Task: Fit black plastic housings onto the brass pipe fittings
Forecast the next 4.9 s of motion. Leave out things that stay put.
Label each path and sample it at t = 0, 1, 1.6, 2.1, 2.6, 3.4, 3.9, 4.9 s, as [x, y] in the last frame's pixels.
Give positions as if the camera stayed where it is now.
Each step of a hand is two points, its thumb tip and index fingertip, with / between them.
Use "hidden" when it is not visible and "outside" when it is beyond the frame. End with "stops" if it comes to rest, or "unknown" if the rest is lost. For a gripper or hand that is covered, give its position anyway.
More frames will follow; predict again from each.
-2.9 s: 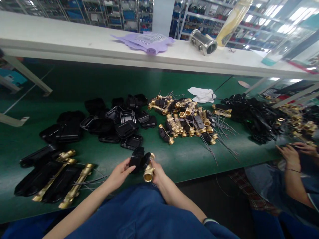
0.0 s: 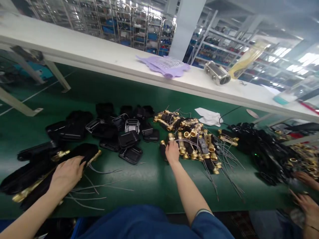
black plastic housing: [82, 154] [104, 170] stops
brass pipe fitting: [93, 159] hidden hidden [92, 171] stops
black plastic housing: [129, 139] [128, 139] [123, 166] [132, 196] [135, 197] [157, 185] [159, 182] [99, 158]
brass pipe fitting: [172, 143] [156, 186] [157, 201] [152, 181] [152, 181] [157, 206] [164, 214] [117, 159]
left hand: [83, 163]/[83, 159] [125, 141]/[118, 139] [129, 151]/[130, 144] [141, 175]/[139, 173] [146, 173]/[141, 180] [166, 186]/[160, 192] [171, 186]/[167, 189] [93, 166]/[98, 160]
right hand: [169, 145]/[168, 142] [163, 185]/[163, 191] [151, 208]/[155, 198] [153, 171]/[154, 173] [151, 173]/[152, 174] [160, 185]/[157, 191] [163, 187]/[157, 197] [159, 150]/[160, 147]

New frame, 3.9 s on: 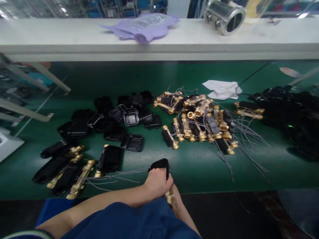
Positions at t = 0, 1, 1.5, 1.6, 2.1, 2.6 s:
black plastic housing: [159, 167] [88, 152] [70, 153] [74, 151] [78, 152] [81, 153]
brass pipe fitting: [169, 195] [111, 149] [81, 159] [82, 158] [84, 164] [87, 169]
brass pipe fitting: [170, 137] [169, 135] [170, 139] [170, 141] [171, 153] [174, 181]
left hand: [171, 171]/[168, 173] [78, 161]/[88, 154] [68, 155]/[70, 151] [72, 153]/[75, 149] [96, 150]/[95, 140] [132, 145]/[132, 148]
right hand: [166, 172]/[161, 180] [158, 135]/[160, 132] [159, 141]/[166, 136] [159, 143]/[165, 139] [163, 162]/[167, 151] [177, 170]/[166, 173]

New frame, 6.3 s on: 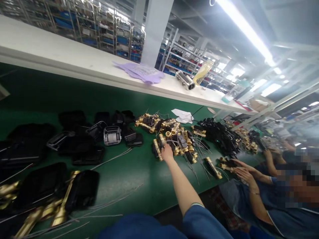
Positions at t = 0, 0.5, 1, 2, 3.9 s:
black plastic housing: [76, 144] [76, 144] [76, 144] [89, 159] [118, 176]
brass pipe fitting: [164, 144] [157, 140] [142, 170] [164, 193] hidden
right hand: [163, 148]/[163, 144] [160, 141]/[161, 143] [154, 166]/[155, 174] [157, 188]/[161, 188] unknown

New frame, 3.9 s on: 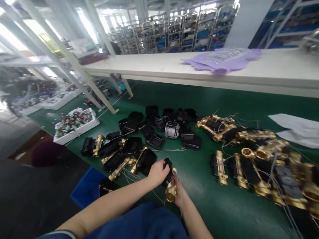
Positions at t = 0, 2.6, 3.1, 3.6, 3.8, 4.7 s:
brass pipe fitting: hidden outside outside [244, 233] [226, 215] [205, 195]
brass pipe fitting: hidden outside outside outside outside [213, 235]

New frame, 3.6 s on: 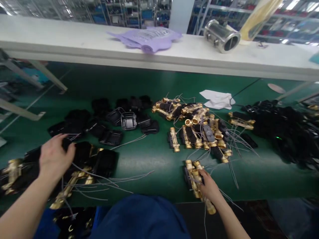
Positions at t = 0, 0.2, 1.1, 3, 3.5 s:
black plastic housing: [111, 137] [114, 139] [111, 137] [117, 168] [120, 177]
brass pipe fitting: [191, 177] [181, 172] [167, 165] hidden [133, 166]
brass pipe fitting: [204, 189] [191, 183] [174, 180] stops
left hand: [75, 142]/[71, 133] [107, 136]/[108, 129] [94, 136]/[104, 133] [102, 172]/[111, 168] [116, 165]/[116, 170]
right hand: [203, 183]/[198, 170] [186, 173]/[184, 163] [163, 161]/[161, 159] unknown

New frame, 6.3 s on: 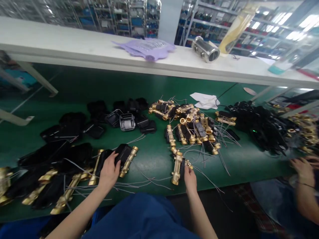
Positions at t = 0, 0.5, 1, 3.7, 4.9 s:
black plastic housing: [127, 122] [127, 121] [125, 119] [147, 153] [133, 171]
brass pipe fitting: [178, 169] [164, 162] [163, 167] [151, 166] [146, 164]
left hand: [119, 161]/[118, 154] [129, 131]/[131, 125] [129, 124]/[129, 123] [150, 149]/[145, 140] [143, 118]/[141, 121]
right hand: [187, 165]/[185, 167] [161, 163]/[164, 162] [159, 161]/[161, 160] [153, 154]/[150, 159] unknown

